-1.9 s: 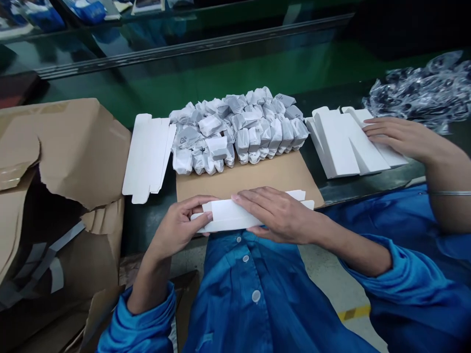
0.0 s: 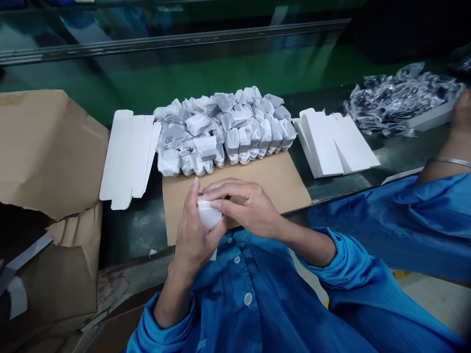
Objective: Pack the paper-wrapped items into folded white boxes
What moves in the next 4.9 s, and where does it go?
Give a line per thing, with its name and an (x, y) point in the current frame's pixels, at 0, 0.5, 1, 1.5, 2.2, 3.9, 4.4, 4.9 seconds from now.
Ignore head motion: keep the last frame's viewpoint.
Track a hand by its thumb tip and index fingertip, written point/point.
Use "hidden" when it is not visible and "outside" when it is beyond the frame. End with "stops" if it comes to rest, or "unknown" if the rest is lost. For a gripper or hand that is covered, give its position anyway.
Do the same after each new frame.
white folding box: (210, 222) (207, 218) (195, 202) (186, 212) (187, 217) (381, 142) (371, 144) (371, 144)
white folding box: hidden hidden hidden hidden hidden hidden (123, 116) (91, 120)
paper-wrapped item: hidden hidden (196, 123) (251, 190) (235, 207) hidden hidden hidden
stack of flat white box blanks: (130, 157) (130, 157) (130, 157) (130, 157) (130, 157) hidden (157, 151) (124, 156)
left hand: (226, 213)/(197, 179) (208, 200)/(182, 187) (213, 215)/(214, 190) (216, 213)/(229, 195) (214, 218)/(227, 221) unknown
right hand: (212, 204)/(202, 202) (206, 233)/(198, 190) (208, 142)/(200, 149) (252, 186)/(241, 178) (242, 210)/(232, 203) (368, 108)/(356, 105) (217, 190)/(211, 152) (184, 201)/(189, 162)

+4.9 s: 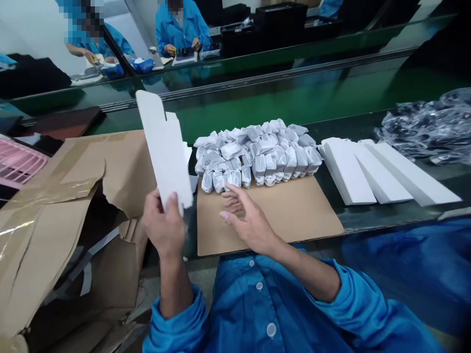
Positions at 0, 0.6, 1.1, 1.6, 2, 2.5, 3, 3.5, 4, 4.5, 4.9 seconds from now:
white folding box: (164, 150) (242, 229) (262, 231) (236, 224) (245, 239) (247, 238) (246, 236) (224, 251) (189, 247) (202, 235) (230, 223)
paper-wrapped item: (192, 183) (192, 183) (192, 183) (192, 183) (192, 183) (192, 183) (192, 183) (192, 183) (181, 191) (258, 205) (263, 204)
left hand: (179, 194)/(176, 191) (223, 225)/(220, 215) (232, 227)/(232, 224) (251, 219)/(221, 197) (252, 232)/(243, 218) (255, 232)/(228, 197) (254, 235)/(237, 200) (223, 226)/(206, 212) (188, 220)/(175, 216) (193, 211)/(180, 207) (227, 218)/(200, 197)
right hand: (220, 213)/(224, 182) (256, 245)/(247, 206) (269, 235)/(253, 219) (244, 254)/(242, 212) (263, 190)/(256, 198) (246, 218)/(242, 214) (246, 223)/(240, 218) (206, 227)/(200, 227) (181, 188)/(174, 170) (266, 220)/(250, 205) (245, 236)/(234, 217)

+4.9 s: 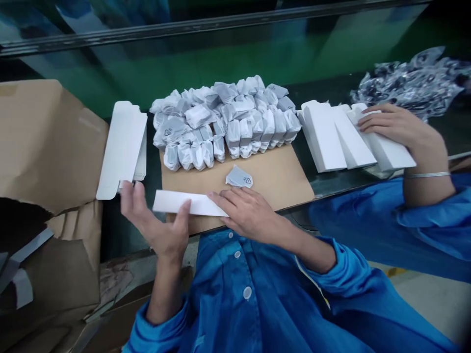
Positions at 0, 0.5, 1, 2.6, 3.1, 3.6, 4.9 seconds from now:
white folding box: (196, 204) (205, 203) (195, 209) hidden (378, 110) (367, 109) (367, 109)
white folding box: (121, 149) (121, 149) (121, 149) (120, 138) (107, 119) (259, 134) (227, 200)
paper-wrapped item: (238, 177) (242, 178) (252, 206) hidden hidden hidden hidden
left hand: (196, 198)/(154, 176) (217, 218)/(213, 186) (222, 219)/(242, 215) (136, 162)/(120, 152) (94, 170)/(86, 158) unknown
right hand: (220, 213)/(206, 195) (245, 184)/(245, 173) (263, 211)/(252, 198) unknown

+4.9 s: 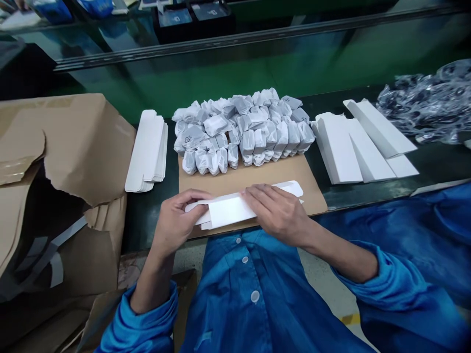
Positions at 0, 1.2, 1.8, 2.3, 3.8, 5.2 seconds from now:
white folding box: (239, 207) (224, 226) (221, 232) (210, 217) (209, 207) (410, 144)
white folding box: hidden hidden hidden hidden (160, 152) (147, 145)
paper-wrapped item: (215, 125) (215, 125) (215, 125) (209, 118) (255, 205) hidden
left hand: (199, 203)/(202, 195) (233, 217)/(221, 197) (231, 222)/(212, 188) (182, 187)/(178, 181) (219, 212)/(245, 210) (160, 174)/(155, 169)
right hand: (255, 202)/(246, 189) (224, 204)/(222, 196) (223, 219)/(211, 207) (212, 127)/(201, 126) (261, 203)/(251, 195) (399, 108)/(395, 108)

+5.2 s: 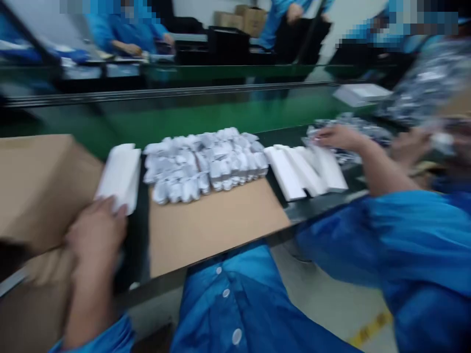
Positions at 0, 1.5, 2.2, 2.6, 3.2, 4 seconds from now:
white folding box: (118, 178) (209, 235) (195, 243) (198, 246) (193, 254) (191, 269)
left hand: (129, 205)/(124, 201) (182, 237)/(186, 232) (206, 236)/(192, 210) (207, 240)/(199, 227) (207, 246)/(190, 213) (203, 249)/(188, 215)
right hand: (316, 142)/(314, 142) (224, 242)/(210, 222) (201, 242)/(189, 225) (204, 199)/(207, 213) (199, 237)/(188, 233) (194, 247)/(177, 243)

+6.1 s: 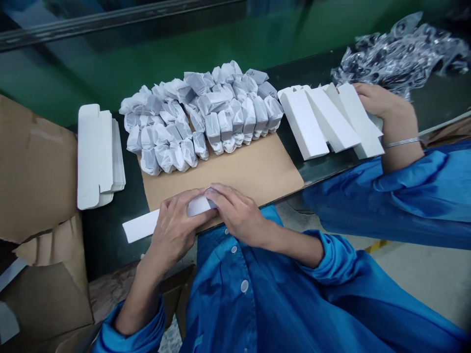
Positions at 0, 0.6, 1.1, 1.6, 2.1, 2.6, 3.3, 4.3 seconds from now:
white folding box: (168, 217) (185, 205) (355, 102) (360, 111) stops
white folding box: (93, 155) (93, 155) (56, 148) (126, 152) (195, 219) (200, 212) (162, 229) (185, 236)
left hand: (195, 215)/(217, 210) (214, 206)/(206, 193) (106, 176)/(106, 171) (191, 221)/(174, 205) (169, 217)/(175, 206) (167, 212)/(175, 209) (200, 210)/(165, 186) (213, 214)/(171, 176)
right hand: (223, 205)/(206, 194) (231, 170)/(221, 140) (132, 191)/(121, 161) (152, 171)/(148, 162) (218, 224)/(198, 194) (227, 204)/(210, 193) (187, 229)/(165, 201) (186, 198)/(178, 196)

